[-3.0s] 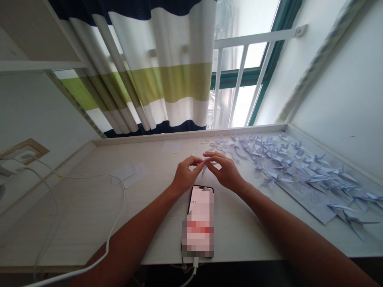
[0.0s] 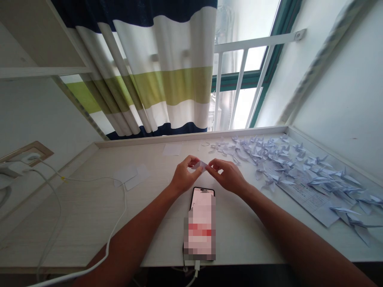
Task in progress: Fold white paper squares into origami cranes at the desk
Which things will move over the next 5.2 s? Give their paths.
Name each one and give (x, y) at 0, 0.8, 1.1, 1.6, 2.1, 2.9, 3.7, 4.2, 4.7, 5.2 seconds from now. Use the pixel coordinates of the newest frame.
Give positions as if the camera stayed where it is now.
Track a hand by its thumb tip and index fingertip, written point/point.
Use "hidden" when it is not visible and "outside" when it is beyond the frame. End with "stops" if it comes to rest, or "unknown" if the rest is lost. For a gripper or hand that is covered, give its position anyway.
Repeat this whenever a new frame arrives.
left hand: (203, 166)/(200, 164) (203, 168)/(203, 166) (205, 167)/(205, 162) (209, 172)/(206, 171) (212, 168)/(212, 170) (203, 166)/(205, 167) (194, 162)/(189, 158) (203, 164)/(202, 158) (204, 165)/(204, 161) (205, 165)/(199, 167)
right hand: (205, 167)/(209, 170) (204, 167)/(206, 165) (206, 166)/(206, 167) (207, 166)/(205, 170) (206, 162)/(207, 165) (207, 164)/(203, 162) (209, 164)/(206, 169) (208, 163)/(208, 155) (206, 165)/(204, 164) (203, 167)/(202, 167)

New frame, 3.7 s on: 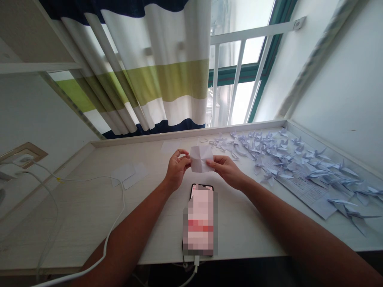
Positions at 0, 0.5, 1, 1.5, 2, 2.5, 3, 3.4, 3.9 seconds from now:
small white origami paper: (202, 159) (203, 157) (200, 160) (200, 163) (202, 167) (204, 163) (206, 165) (209, 169) (202, 161)
left hand: (192, 159)/(187, 155) (200, 161)/(200, 154) (202, 161)/(202, 157) (203, 162)/(197, 164) (203, 162)/(203, 164) (205, 160)/(202, 164) (208, 163)/(207, 168) (213, 169)/(210, 176) (201, 160)/(203, 168)
right hand: (207, 160)/(204, 165) (206, 159)/(206, 151) (204, 161)/(202, 161) (201, 164)/(200, 164) (203, 162)/(204, 165) (204, 159)/(208, 164) (204, 157)/(208, 164) (204, 160)/(210, 170) (208, 164)/(202, 163)

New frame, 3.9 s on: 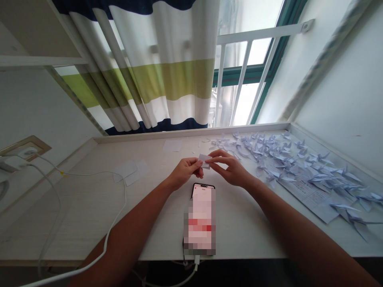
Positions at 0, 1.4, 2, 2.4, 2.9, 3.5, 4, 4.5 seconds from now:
small white origami paper: (205, 161) (207, 159) (207, 159) (207, 159) (209, 165) stops
left hand: (205, 160)/(206, 167) (211, 161)/(214, 163) (211, 160)/(211, 163) (209, 161)/(211, 161) (214, 168)/(213, 172) (208, 170)/(207, 174) (208, 170)/(207, 175) (211, 166)/(209, 172)
right hand: (211, 164)/(205, 163) (211, 156)/(210, 159) (209, 157)/(212, 152) (211, 154)/(211, 150) (208, 162)/(204, 158) (208, 165)/(203, 166) (208, 164)/(206, 166) (210, 155)/(206, 161)

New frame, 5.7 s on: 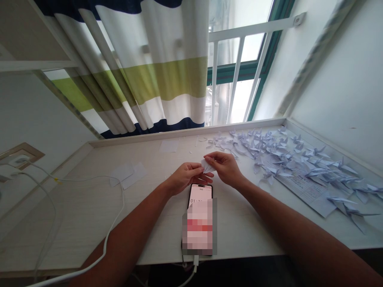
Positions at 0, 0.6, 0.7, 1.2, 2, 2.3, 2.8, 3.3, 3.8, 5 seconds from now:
left hand: (207, 167)/(210, 171) (207, 166)/(205, 161) (205, 165)/(205, 161) (198, 158)/(199, 157) (203, 159)/(200, 159) (203, 162)/(199, 162) (206, 164)/(206, 168) (204, 160)/(208, 167) (202, 158)/(205, 164) (207, 161)/(207, 165)
right hand: (205, 158)/(204, 158) (209, 151)/(208, 153) (209, 151)/(207, 152) (205, 158)/(203, 156) (205, 157)/(204, 155) (206, 158)/(206, 160) (207, 161)/(203, 163) (206, 160)/(203, 162) (206, 161)/(201, 164) (203, 160)/(202, 160)

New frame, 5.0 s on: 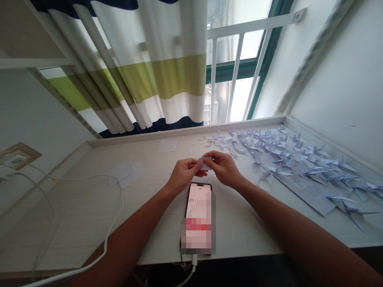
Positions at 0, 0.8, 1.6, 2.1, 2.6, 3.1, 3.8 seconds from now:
left hand: (206, 160)/(206, 164) (210, 167)/(205, 170) (205, 162)/(206, 162) (199, 155)/(201, 158) (201, 161)/(202, 159) (202, 160)/(200, 158) (206, 166)/(203, 164)

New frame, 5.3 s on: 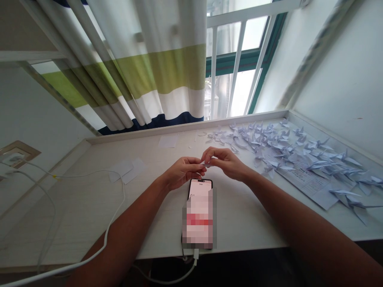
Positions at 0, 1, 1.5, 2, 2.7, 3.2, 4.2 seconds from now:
small white origami paper: (204, 163) (206, 157) (205, 159) (204, 159) (205, 161) (201, 156) (203, 155)
left hand: (206, 166)/(207, 166) (207, 161)/(208, 163) (207, 158)/(209, 162) (208, 159)/(206, 164) (210, 162)/(210, 166) (206, 156)/(207, 161) (207, 156)/(208, 164)
right hand: (206, 161)/(207, 165) (203, 158)/(204, 156) (205, 154)/(201, 154) (202, 157)/(204, 159) (203, 156)/(208, 151) (203, 154)/(204, 159) (202, 155)/(206, 157)

